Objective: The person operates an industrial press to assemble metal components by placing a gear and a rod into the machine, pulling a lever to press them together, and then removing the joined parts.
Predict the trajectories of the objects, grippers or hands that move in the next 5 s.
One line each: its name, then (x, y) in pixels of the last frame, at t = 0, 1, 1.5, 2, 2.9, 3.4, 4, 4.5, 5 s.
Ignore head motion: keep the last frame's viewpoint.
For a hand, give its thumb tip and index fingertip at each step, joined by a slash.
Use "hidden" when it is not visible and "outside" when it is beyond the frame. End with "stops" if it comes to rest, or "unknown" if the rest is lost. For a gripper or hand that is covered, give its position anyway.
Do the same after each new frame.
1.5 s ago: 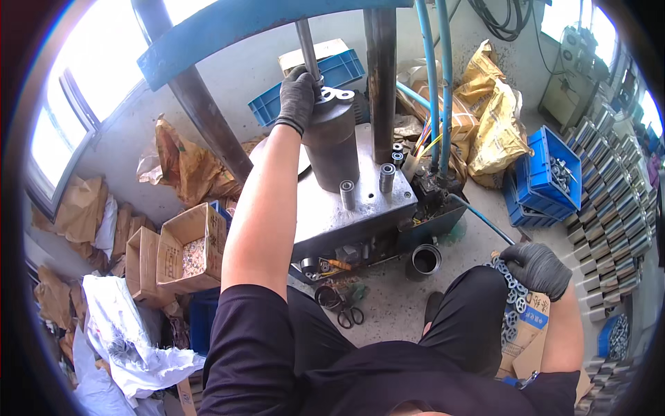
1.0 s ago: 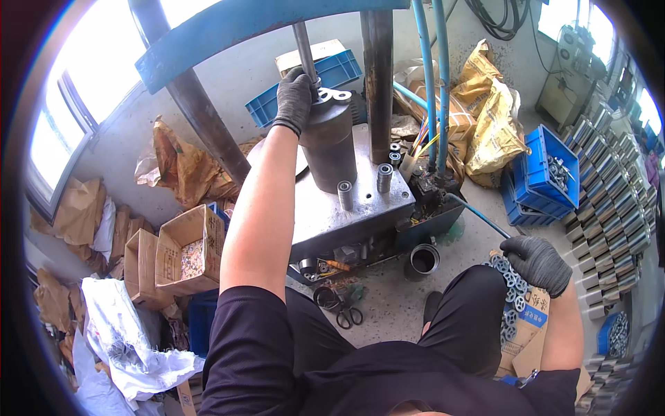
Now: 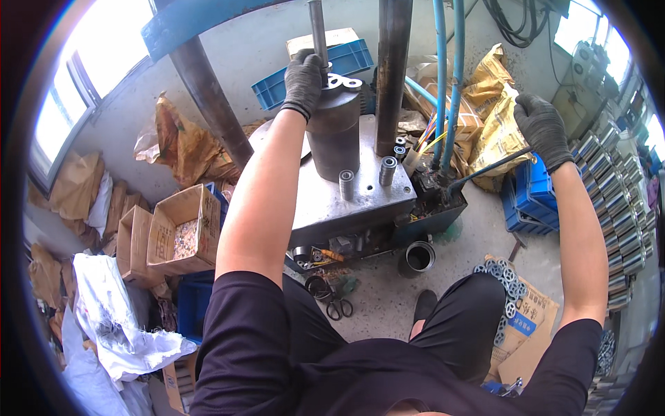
blue press lever with chrome ball knob: (495, 165) (494, 174) (463, 210) (503, 216) stops
steel shaft with link plate: (338, 82) (328, 84) (328, 84) (328, 84) (331, 83) (340, 84) (335, 84) (316, 75) (322, 71)
long steel sleeve tube: (318, 33) (319, 34) (319, 34) (319, 34) (313, 31) (320, 36) (319, 37) (244, 77) (256, 56)
small metal bearing ring: (346, 175) (347, 175) (350, 178) (383, 225) (386, 205) (389, 175) hidden hidden hidden
left hand: (318, 58)/(326, 56) (341, 182)/(337, 171) (349, 180)/(348, 177) (381, 223)/(378, 209) (320, 54)/(310, 54) (333, 71)/(326, 64) (330, 74)/(321, 67) (305, 59)/(282, 54) (316, 58)/(295, 58)
right hand: (519, 104)/(519, 99) (526, 125)/(529, 124) (481, 246)/(479, 234) (385, 233)/(382, 216) (391, 215)/(388, 203) (390, 186)/(392, 178) (347, 88)/(347, 81) (337, 91)/(343, 78) (351, 93)/(355, 80)

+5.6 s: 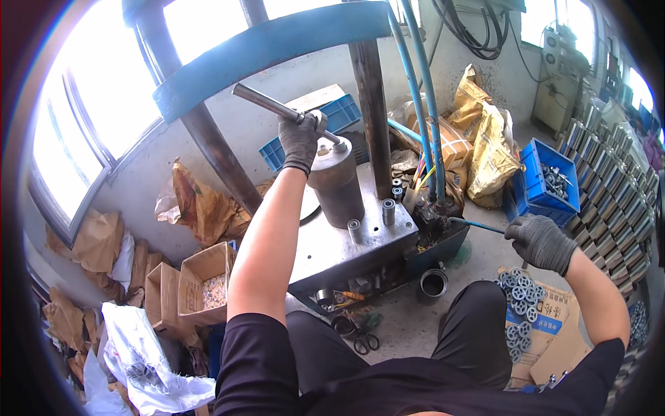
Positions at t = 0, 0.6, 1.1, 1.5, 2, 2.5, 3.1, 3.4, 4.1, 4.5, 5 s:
blue press lever with chrome ball knob: (486, 227) (478, 182) (474, 182) (475, 183) (475, 213) (473, 220) (475, 219) (477, 219) (479, 241) (478, 232) (475, 201)
long steel sleeve tube: (267, 103) (266, 100) (274, 83) (299, 66) (297, 66) (305, 64) (305, 65) (311, 66) stops
left hand: (311, 116)/(300, 112) (309, 115)/(298, 111) (312, 109)/(304, 104) (328, 103)/(318, 98) (319, 97)/(313, 95) (326, 96)/(317, 95) (325, 96)/(319, 96) (325, 100)/(318, 97) (324, 98)/(317, 95) (324, 97)/(318, 96) (330, 98)/(320, 96)
right hand: (516, 247)/(513, 243) (465, 123)/(475, 111) (477, 125)/(477, 122) (476, 128)/(481, 129) (503, 203)/(500, 187) (509, 239)/(500, 227) (509, 239)/(501, 229) (512, 239)/(504, 230) (509, 292)/(508, 289) (509, 268)/(502, 260) (495, 152)/(492, 140)

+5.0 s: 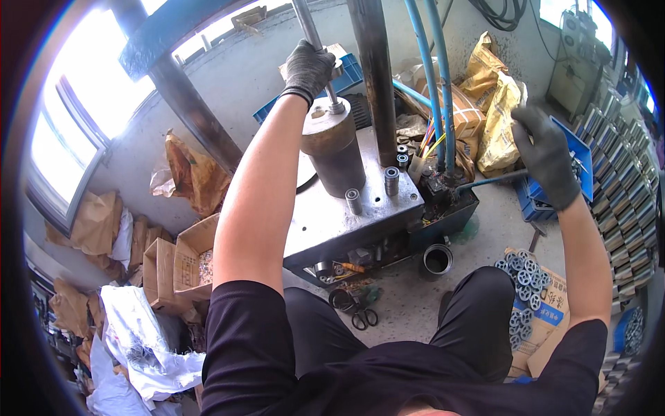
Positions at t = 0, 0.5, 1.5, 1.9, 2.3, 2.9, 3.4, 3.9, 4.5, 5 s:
blue press lever with chrome ball knob: (495, 180) (495, 199) (493, 218) (492, 217) (491, 217) (492, 218) (490, 212) (491, 153) (490, 168) (482, 205)
steel shaft with link plate: (329, 78) (327, 78) (328, 80) (328, 79) (326, 78) (328, 79) (329, 80) (328, 80) (371, 213) (366, 225)
long steel sleeve tube: (306, 21) (305, 25) (306, 23) (306, 22) (303, 22) (306, 23) (306, 25) (304, 25) (285, 209) (328, 203)
small metal bearing ring: (337, 107) (337, 107) (337, 107) (337, 107) (337, 107) (337, 107) (337, 107) (334, 109) (395, 225) (393, 247)
left hand: (329, 54)/(317, 53) (336, 56)/(328, 51) (330, 55)/(316, 53) (328, 54)/(318, 53) (324, 53)/(313, 53) (329, 55)/(316, 54) (329, 56)/(315, 54) (328, 57)/(314, 54) (360, 206)/(350, 191) (343, 210)/(362, 206)
right hand: (518, 125)/(515, 111) (527, 189)/(522, 169) (517, 268)/(515, 263) (519, 269)/(514, 263) (517, 262)/(514, 256) (518, 263)/(513, 255) (519, 247)/(515, 239) (493, 77)/(496, 73) (504, 99)/(507, 97) (509, 222)/(505, 214)

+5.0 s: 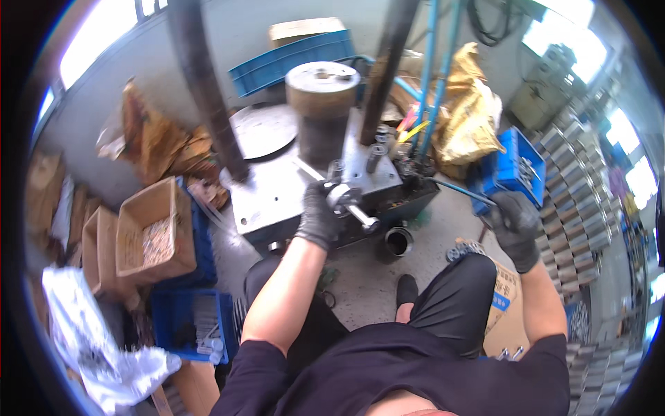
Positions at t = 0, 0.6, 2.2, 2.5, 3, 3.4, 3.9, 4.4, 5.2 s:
steel shaft with link plate: (346, 200) (349, 236) (539, 379) (526, 401) (517, 394) (523, 392) (522, 387) hidden hidden
small metal bearing ring: (371, 225) (356, 265) hidden hidden hidden hidden hidden hidden hidden
left hand: (324, 181)/(343, 180) (338, 203)/(350, 219) (395, 280)/(403, 272) (393, 281)/(400, 271) (386, 279)/(394, 270) (383, 280)/(391, 271) (388, 277)/(395, 268) (532, 376)/(566, 46) unknown
right hand: (497, 206)/(497, 199) (387, 246)/(386, 241) (540, 380)/(543, 375) (529, 395)/(520, 406) (525, 386)/(524, 394) (520, 386)/(525, 388) (518, 384)/(523, 383) (506, 288)/(506, 269) (391, 252)/(385, 251)

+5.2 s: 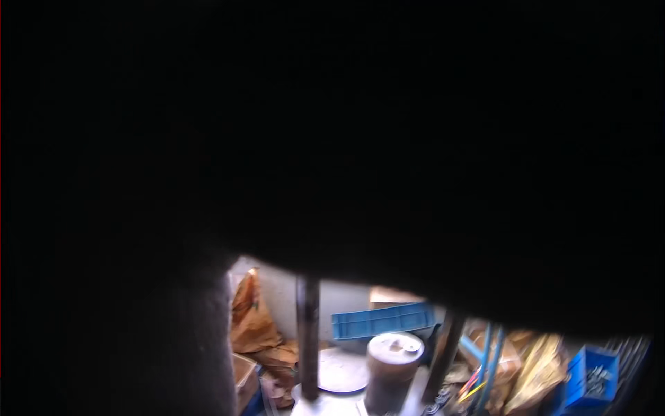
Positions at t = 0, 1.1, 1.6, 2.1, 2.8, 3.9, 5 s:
thin steel rod: hidden hidden hidden hidden hidden (349, 413) outside
right hand: outside outside outside outside outside (439, 413)/(440, 402) (433, 415)/(431, 407)

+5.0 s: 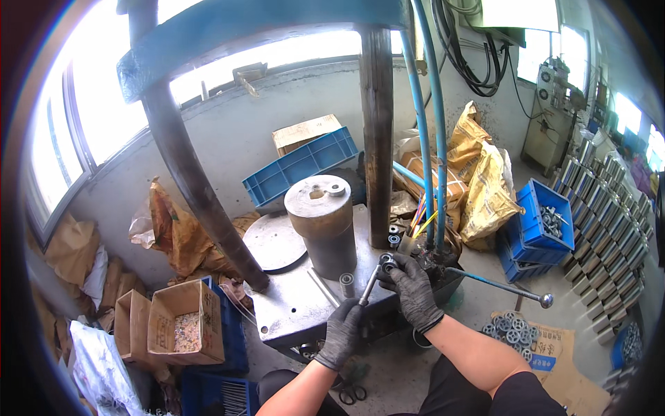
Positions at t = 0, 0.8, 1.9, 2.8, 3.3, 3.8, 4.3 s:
thin steel rod: (369, 287) (412, 301) (524, 409) (517, 398) (510, 403) (504, 388) hidden
left hand: (360, 307)/(363, 304) (380, 326)/(382, 319) (377, 376)/(374, 373) (359, 377)/(353, 371) (367, 380)/(360, 373) (373, 376)/(370, 370) (385, 374)/(381, 368)
right hand: (393, 270)/(388, 259) (397, 312)/(390, 317) (534, 404)/(529, 407) (513, 391)/(510, 396) (507, 395)/(509, 397) (505, 383)/(515, 383) (509, 383)/(513, 381)

